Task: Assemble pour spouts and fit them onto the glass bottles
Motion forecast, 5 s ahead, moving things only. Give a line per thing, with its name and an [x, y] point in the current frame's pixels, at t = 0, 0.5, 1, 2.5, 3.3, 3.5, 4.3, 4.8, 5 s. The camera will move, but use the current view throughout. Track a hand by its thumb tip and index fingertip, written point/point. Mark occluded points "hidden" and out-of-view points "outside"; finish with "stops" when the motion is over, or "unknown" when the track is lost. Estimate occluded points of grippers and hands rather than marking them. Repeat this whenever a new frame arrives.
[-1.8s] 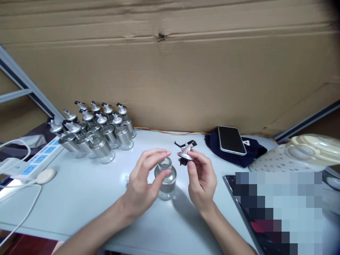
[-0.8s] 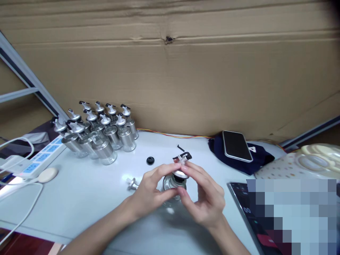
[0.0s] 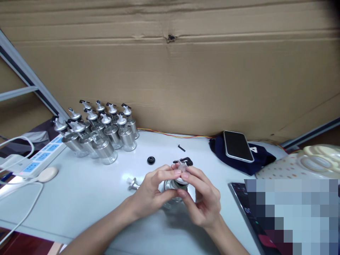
glass bottle with steel sleeve: [172, 194] [170, 197] [170, 200] [100, 176] [97, 159] [103, 155] [105, 148] stops
silver pour spout with black lever: [182, 174] [185, 180] [184, 185] [70, 149] [84, 139] [92, 135] [95, 131] stops
glass bottle with steel sleeve: [104, 149] [104, 149] [104, 149] hidden [111, 150] [117, 151] [123, 143] [166, 176] [159, 179]
left hand: [181, 195]/[185, 175] [183, 198]/[188, 185] [182, 195]/[183, 194] [90, 161]/[58, 155] [89, 146]/[81, 140] [97, 142]/[89, 136] [116, 156]/[109, 147] [143, 161]/[145, 156] [145, 170]/[143, 175]
right hand: [182, 188]/[181, 175] [182, 194]/[186, 182] [180, 200]/[180, 191] [137, 165]/[131, 156] [114, 143]/[111, 141] [120, 142]/[116, 140] [128, 137]/[127, 131] [172, 167]/[172, 158] [163, 174]/[160, 167]

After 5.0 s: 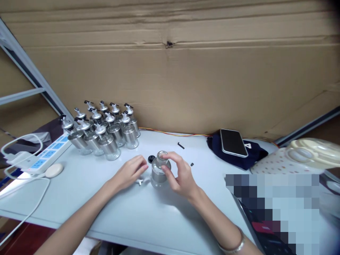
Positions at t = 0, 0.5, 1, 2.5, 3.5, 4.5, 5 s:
glass bottle with steel sleeve: [160, 170] [145, 165] [141, 161] stops
silver pour spout body: [141, 182] [165, 217] [175, 178] [175, 173] [175, 173] [175, 173] [173, 169]
small black spout cap: [192, 164] [192, 164] hidden [192, 163] [180, 165] [181, 166] [182, 163]
left hand: [147, 164]/[145, 169] [157, 227]/[166, 218] [181, 184]/[173, 177] [176, 175]/[175, 174] [175, 174]/[177, 172] [175, 175]/[175, 173] [169, 169]/[170, 164]
right hand: [164, 166]/[161, 158] [156, 170]/[148, 166] [179, 159]/[172, 161] [197, 165]/[189, 163] [181, 167]/[179, 166] [180, 167]/[175, 167] [181, 163]/[175, 162]

